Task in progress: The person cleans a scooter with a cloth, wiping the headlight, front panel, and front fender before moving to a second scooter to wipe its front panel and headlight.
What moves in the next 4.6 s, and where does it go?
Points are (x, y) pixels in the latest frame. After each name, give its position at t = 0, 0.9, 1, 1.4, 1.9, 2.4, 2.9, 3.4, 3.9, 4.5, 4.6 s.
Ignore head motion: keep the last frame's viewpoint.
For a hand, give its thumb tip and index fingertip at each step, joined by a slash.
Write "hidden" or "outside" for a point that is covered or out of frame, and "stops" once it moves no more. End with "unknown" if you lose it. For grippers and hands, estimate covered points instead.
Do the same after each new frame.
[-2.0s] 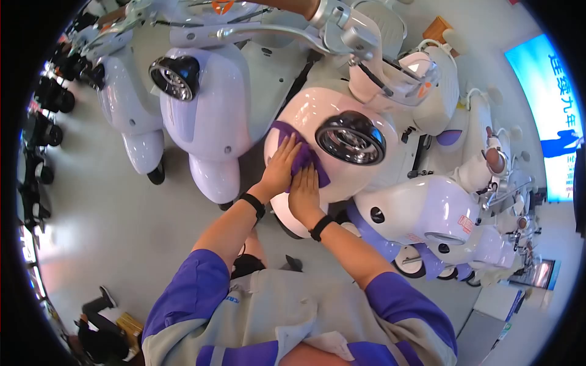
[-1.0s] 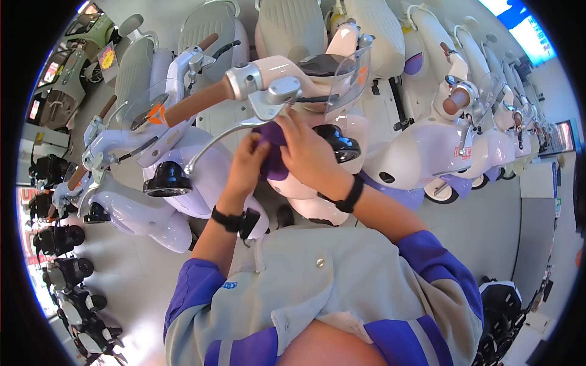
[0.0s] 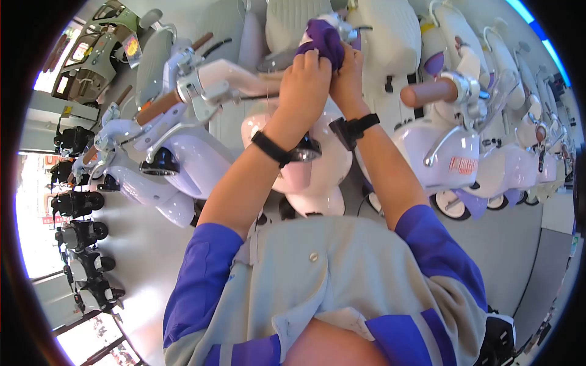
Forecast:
purple cleaning cloth: (323, 41) (314, 56) (326, 61) (324, 74) (309, 58) (310, 96) (288, 82) (272, 80) (210, 113) (170, 129) (161, 137)
left hand: (323, 75)/(322, 67) (304, 94)/(297, 89) (311, 97)/(307, 90) (307, 113)/(301, 103) (310, 116)/(308, 105) (305, 132)/(300, 122) (280, 134)/(274, 118) (264, 134)/(260, 120) (214, 159)/(213, 153) (197, 166)/(193, 154) (186, 167)/(182, 156)
right hand: (331, 63)/(335, 45) (321, 59)/(320, 44) (333, 62)/(336, 47) (331, 71)/(334, 59) (314, 61)/(310, 47) (319, 91)/(319, 79) (298, 91)/(294, 77) (284, 94)/(285, 76) (210, 131)/(193, 104) (178, 146)/(162, 136) (175, 140)/(157, 130)

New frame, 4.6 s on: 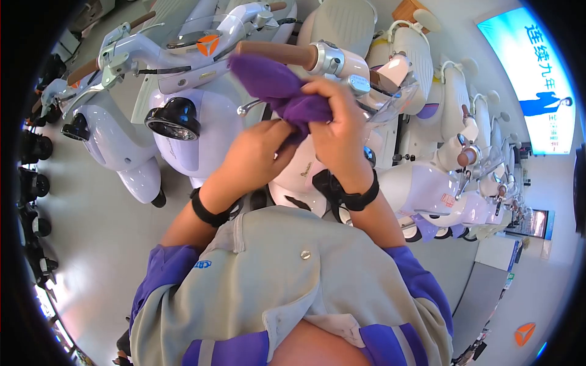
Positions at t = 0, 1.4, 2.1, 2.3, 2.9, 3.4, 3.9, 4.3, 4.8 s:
purple cleaning cloth: (284, 93) (311, 122) (302, 64) (257, 72) (330, 58) (354, 109) (391, 153) (383, 141) (405, 113)
left hand: (294, 144)/(295, 129) (296, 163)/(303, 149) (305, 127)/(306, 102) (279, 131)/(275, 108) (319, 125)/(327, 106) (324, 142)/(328, 123) (391, 171)/(393, 167) (385, 164)/(389, 150) (391, 63)/(396, 52)
right hand: (317, 110)/(315, 88) (318, 150)/(324, 129) (316, 64)/(315, 46) (271, 60)/(263, 42) (362, 59)/(356, 35) (365, 138)/(370, 122) (378, 163)/(382, 155) (374, 142)/(377, 133) (404, 156)/(412, 142)

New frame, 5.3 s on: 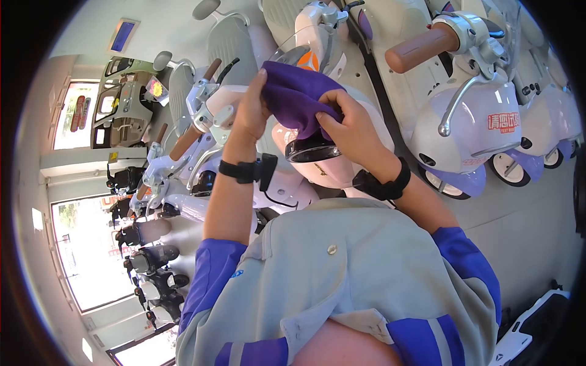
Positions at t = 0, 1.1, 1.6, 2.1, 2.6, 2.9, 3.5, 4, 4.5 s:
purple cleaning cloth: (298, 96) (286, 89) (357, 107) (327, 98) (333, 79) (374, 111) (379, 135) (364, 156) (382, 192)
left hand: (261, 71)/(282, 73) (258, 65)/(272, 56) (344, 110)/(337, 102) (332, 96)/(311, 92) (368, 123)/(357, 122) (379, 155)/(370, 154) (378, 164)/(375, 166) (348, 179)/(348, 179) (354, 200)/(358, 200)
right hand: (319, 116)/(321, 105) (301, 119)/(300, 107) (374, 97)/(369, 97) (328, 75)/(327, 66) (327, 61)/(323, 50) (383, 103)/(382, 98) (378, 113)/(381, 104) (368, 155)/(369, 146) (399, 184)/(409, 178)

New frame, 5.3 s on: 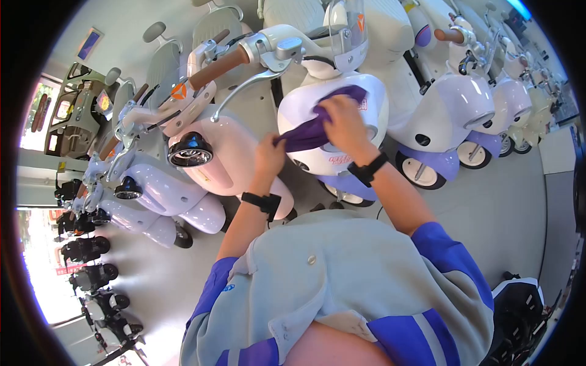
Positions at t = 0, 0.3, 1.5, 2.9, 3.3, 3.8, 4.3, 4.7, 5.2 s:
purple cleaning cloth: (314, 126) (302, 130) (330, 97) (379, 95) (378, 94) (363, 79) (348, 43) (353, 79) (350, 92)
left hand: (284, 139)/(279, 139) (266, 140)/(263, 141) (323, 104)/(324, 89) (376, 103)/(376, 96) (374, 103)/(373, 92) (349, 89)/(349, 82) (337, 69)/(339, 57) (343, 93)/(346, 84) (341, 109)/(340, 96)
right hand: (327, 119)/(323, 106) (315, 130)/(307, 122) (352, 99)/(347, 84) (382, 99)/(384, 86) (383, 100)/(383, 86) (371, 79)/(370, 65) (352, 49)/(351, 31) (359, 80)/(355, 66) (363, 95)/(361, 79)

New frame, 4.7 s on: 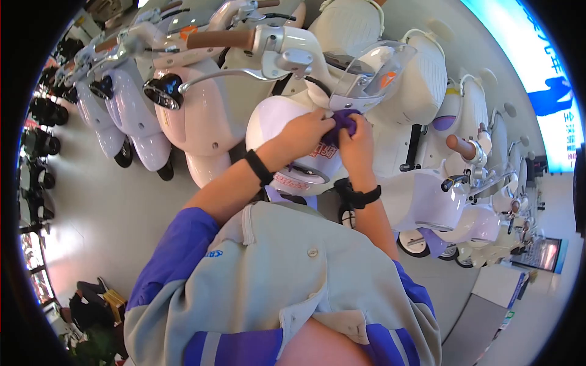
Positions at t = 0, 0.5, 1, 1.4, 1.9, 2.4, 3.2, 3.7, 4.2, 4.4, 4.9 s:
purple cleaning cloth: (340, 125) (327, 135) (260, 128) (304, 107) (279, 127) (346, 164) (318, 187) (261, 164) (262, 175) (239, 150) (281, 186)
left hand: (320, 132)/(330, 125) (307, 145)/(315, 134) (253, 134)/(249, 124) (285, 108)/(290, 95) (268, 133)/(273, 123) (347, 183)/(349, 181) (306, 195)/(309, 192) (248, 164)/(246, 157) (253, 175)/(252, 168) (232, 151)/(228, 147) (270, 188)/(267, 182)
right hand: (344, 130)/(351, 116) (338, 144)/(348, 129) (248, 143)/(250, 140) (309, 126)/(317, 110) (274, 146)/(278, 135) (329, 172)/(339, 165) (319, 190)/(325, 183) (263, 179)/(270, 167) (260, 184)/(267, 179) (238, 166)/(245, 159) (291, 196)/(296, 191)

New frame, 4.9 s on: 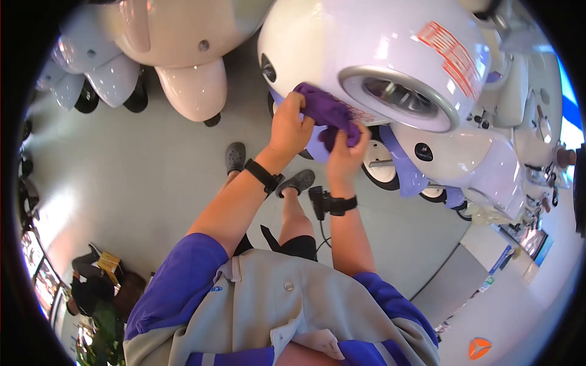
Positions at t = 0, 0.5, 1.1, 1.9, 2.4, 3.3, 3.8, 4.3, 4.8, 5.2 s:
purple cleaning cloth: (328, 113) (366, 135) (326, 141) (344, 141) (299, 121) (326, 163) (279, 108) (279, 98) (328, 150) (346, 148)
left hand: (308, 115)/(304, 105) (343, 151)/(346, 146) (294, 149)/(295, 133) (327, 148)/(334, 147) (282, 115)/(282, 110) (312, 166)/(318, 165) (274, 96)/(273, 89) (275, 79)/(278, 73) (313, 149)/(325, 144) (338, 162)/(346, 158)
right hand: (342, 131)/(351, 123) (383, 145)/(389, 136) (339, 158)/(345, 145) (348, 142)/(351, 135) (298, 139)/(295, 133) (322, 164)/(328, 161) (284, 128)/(277, 120) (280, 122)/(274, 114) (338, 153)/(341, 149) (348, 145)/(350, 138)

